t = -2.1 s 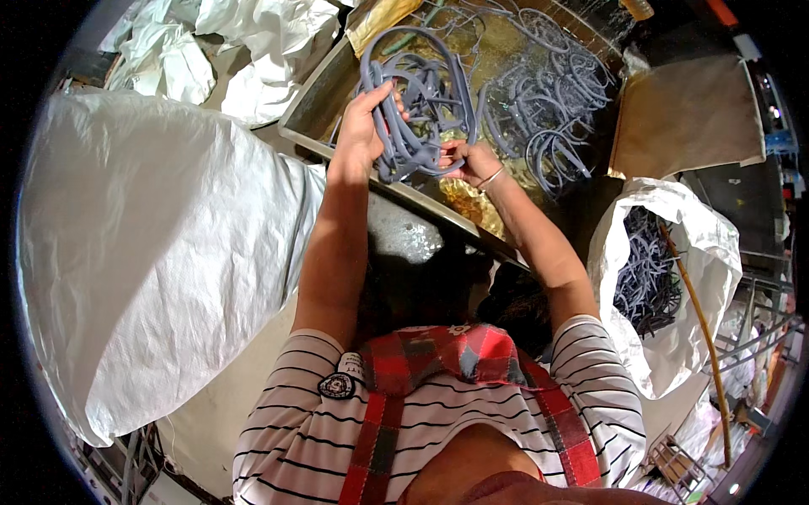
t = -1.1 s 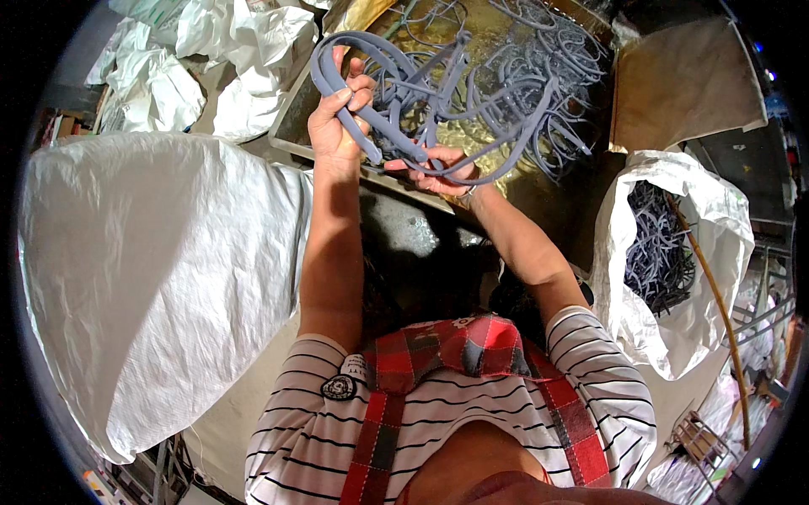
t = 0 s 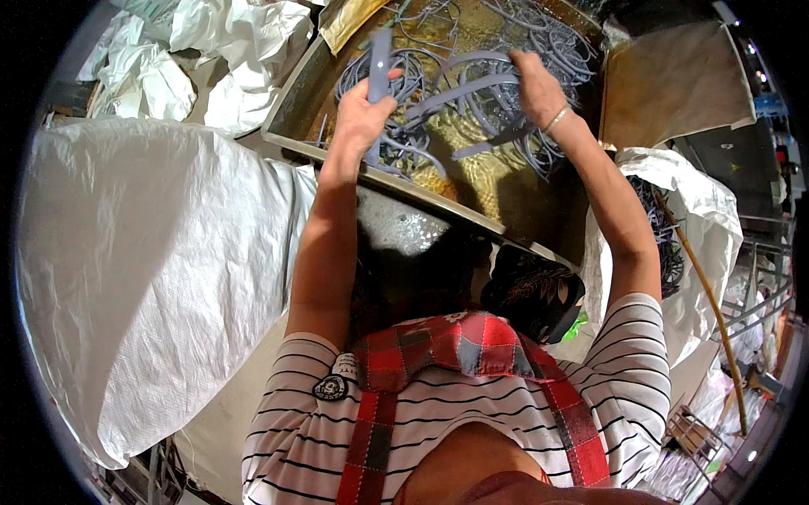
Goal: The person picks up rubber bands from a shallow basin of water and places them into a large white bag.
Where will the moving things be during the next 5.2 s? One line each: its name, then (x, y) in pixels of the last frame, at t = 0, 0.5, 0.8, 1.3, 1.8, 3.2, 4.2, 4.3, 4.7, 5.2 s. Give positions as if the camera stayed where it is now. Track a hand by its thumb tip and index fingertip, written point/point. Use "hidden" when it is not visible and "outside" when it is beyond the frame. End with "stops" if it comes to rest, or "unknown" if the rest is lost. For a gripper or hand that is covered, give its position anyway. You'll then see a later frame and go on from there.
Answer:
bundle of gray rubber bands: (380, 88) (359, 88) (279, 108) (254, 91) (260, 89) (371, 71) (364, 104) (352, 106) (286, 74) (400, 96)
left hand: (392, 102)/(396, 82) (384, 103)/(374, 90) (291, 89)/(274, 79) (290, 79)/(280, 69) (304, 80)/(299, 80) (414, 97)/(392, 87) (338, 68)/(344, 73) (318, 69)/(328, 75) (339, 76)/(337, 72) (429, 109)/(422, 88)
right hand: (523, 83)/(511, 54) (419, 42)/(394, 16) (407, 91)/(403, 82) (417, 152)/(424, 148) (429, 78)/(425, 66) (432, 49)/(419, 35) (418, 134)/(417, 141) (413, 140)/(413, 144) (502, 105)/(496, 96) (449, 67)/(440, 42)

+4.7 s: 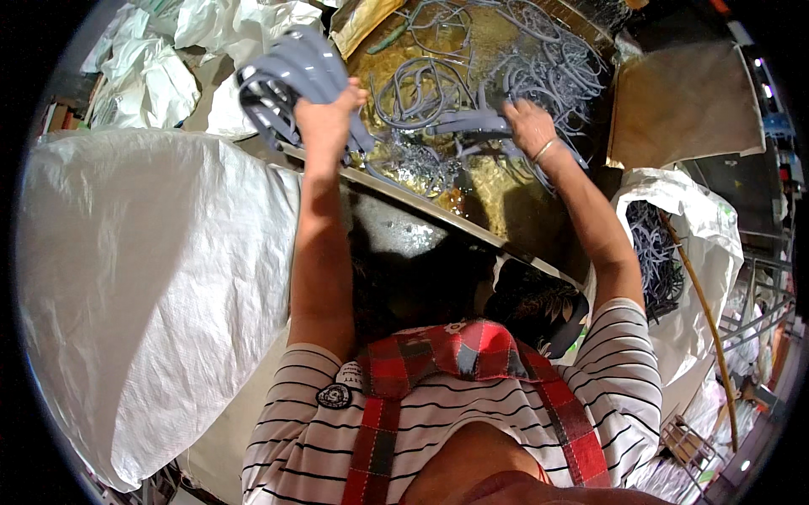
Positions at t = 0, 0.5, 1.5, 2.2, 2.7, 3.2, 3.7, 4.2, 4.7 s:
bundle of gray rubber bands: (297, 82) (415, 111) (336, 111) (438, 135) (422, 125) (418, 111) (498, 160) (474, 154) (448, 162)
left hand: (353, 87)/(350, 82) (445, 127)/(438, 104) (309, 86)/(315, 81) (401, 99)/(418, 100) (359, 95)/(371, 92) (454, 142)/(450, 131) (484, 206)/(496, 184) (431, 110)/(453, 123) (450, 127)/(453, 120)
right hand: (516, 121)/(509, 112) (467, 83)/(460, 56) (530, 187)/(516, 179) (479, 164)/(482, 150) (464, 134)/(467, 115) (659, 221)/(661, 211) (546, 136)/(537, 133) (489, 228)/(495, 207) (462, 245)/(467, 213)

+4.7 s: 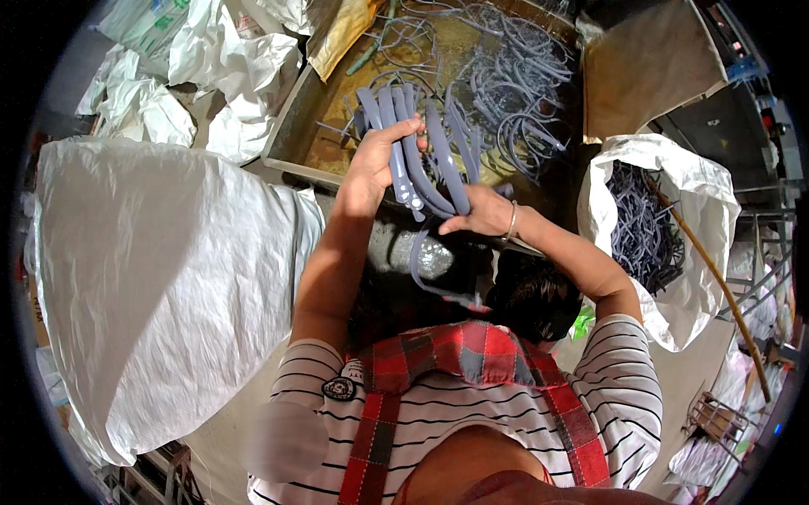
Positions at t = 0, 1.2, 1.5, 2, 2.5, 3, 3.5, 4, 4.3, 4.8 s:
bundle of gray rubber bands: (420, 151) (330, 136) (325, 143) (329, 140) (415, 164) (447, 179) (438, 174) (462, 181) (461, 169) (458, 163)
left hand: (416, 119)/(419, 115) (324, 113)/(330, 101) (330, 130)/(333, 119) (339, 127)/(341, 114) (429, 146)/(440, 147) (437, 163)/(449, 162) (435, 145)/(448, 152) (461, 163)/(472, 167) (442, 151)/(450, 152) (423, 139)/(432, 141)
right hand: (445, 227)/(446, 197) (463, 257)/(458, 251) (445, 264)/(447, 263) (439, 239)/(416, 224) (533, 118)/(527, 97) (524, 123)/(517, 129) (592, 136)/(577, 140) (579, 138)/(563, 140) (550, 130)/(531, 131) (573, 137)/(562, 144)

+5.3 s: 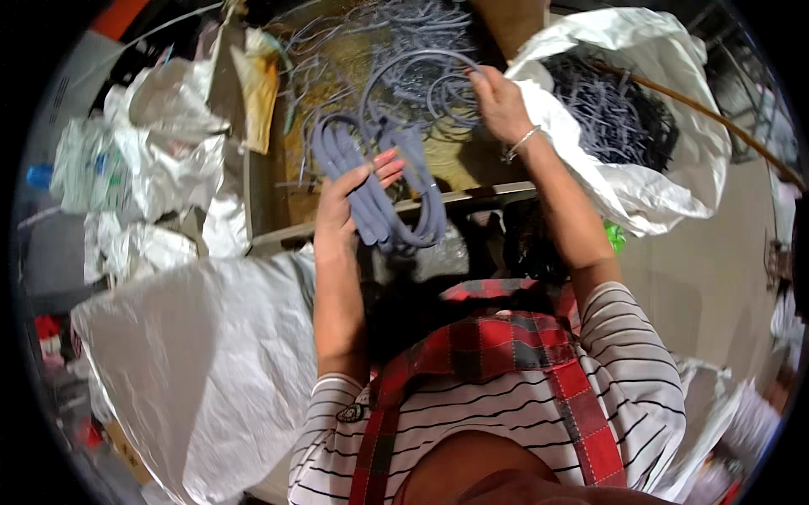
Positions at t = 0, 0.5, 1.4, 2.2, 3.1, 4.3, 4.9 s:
bundle of gray rubber bands: (382, 174) (384, 169) (372, 179) (366, 186) (381, 162) (109, 111) (181, 421)
large white woven bag: (202, 366) (202, 366) (202, 366) (202, 366) (202, 366) (202, 366) (227, 392)
left hand: (364, 166)/(381, 150) (333, 171)/(355, 150) (319, 191)/(347, 157) (309, 212)/(341, 164) (350, 173)/(335, 155) outside (236, 496)/(220, 483)
right hand: (472, 78)/(473, 87) (439, 97)/(438, 106) (409, 142)/(395, 127) (397, 159)/(386, 158) (417, 130)/(420, 111) (143, 70)/(146, 49) (149, 379)/(137, 381)

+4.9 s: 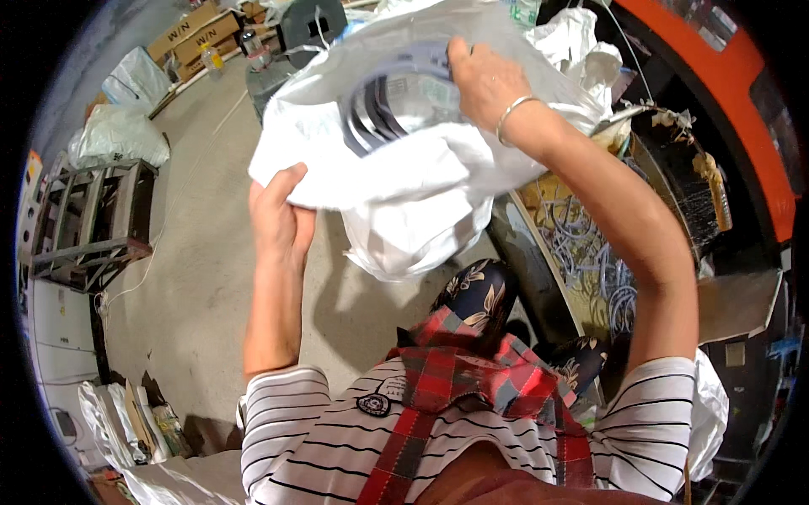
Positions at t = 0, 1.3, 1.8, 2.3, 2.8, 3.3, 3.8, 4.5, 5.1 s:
large white woven bag: (407, 158) (397, 143) (490, 210) (433, 164) (409, 153) stops
bundle of gray rubber bands: hidden hidden hidden hidden hidden (600, 267) (598, 236) (572, 180) (572, 192)
left hand: (299, 163)/(300, 137) (218, 122)/(234, 115) (116, 208)/(107, 200) (518, 70)/(490, 41) (584, 190)/(582, 198) (587, 205)/(582, 212) (601, 225)/(595, 234) (585, 180)/(582, 189) (590, 187)/(587, 180)
right hand: (473, 77)/(465, 59) (508, 184)/(505, 166) (590, 271)/(595, 273) (609, 281)/(607, 282) (559, 274)/(564, 280) (630, 269)/(631, 258) (638, 237)/(646, 227) (632, 264)/(629, 273) (575, 307)/(580, 307)

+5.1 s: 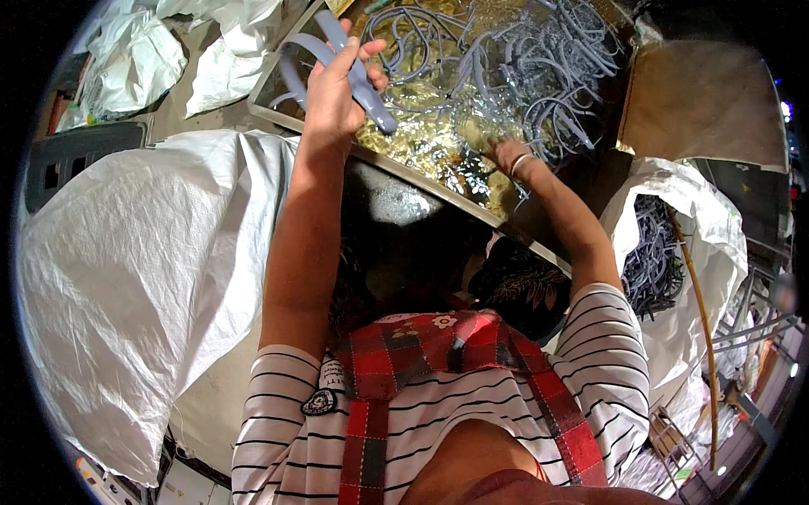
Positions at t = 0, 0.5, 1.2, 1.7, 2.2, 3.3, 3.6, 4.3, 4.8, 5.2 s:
bundle of gray rubber bands: (335, 69) (375, 73) (314, 55) (385, 62) (282, 58) (292, 67) (300, 55) (313, 68) (364, 85) (344, 79)
tangled loops of gray rubber bands: (410, 43) (410, 43) (410, 43) (406, 45) (404, 47) (401, 93) (413, 99) (458, 70) (461, 93) (457, 97)
left hand: (355, 39)/(353, 26) (414, 67)/(414, 60) (339, 28)/(340, 28) (417, 80)/(408, 62) (300, 50)/(306, 54) (310, 63)/(316, 67) (318, 51)/(325, 57) (356, 62)/(348, 65) (411, 82)/(409, 86) (398, 74)/(404, 82)
right hand: (488, 155)/(497, 149) (562, 84)/(556, 109) (441, 167)/(451, 180) (461, 92)/(463, 81) (438, 35)/(459, 32) (427, 73)/(434, 44) (436, 78)/(437, 59) (502, 62)/(498, 57) (499, 85)/(502, 77) (491, 111)/(487, 87)

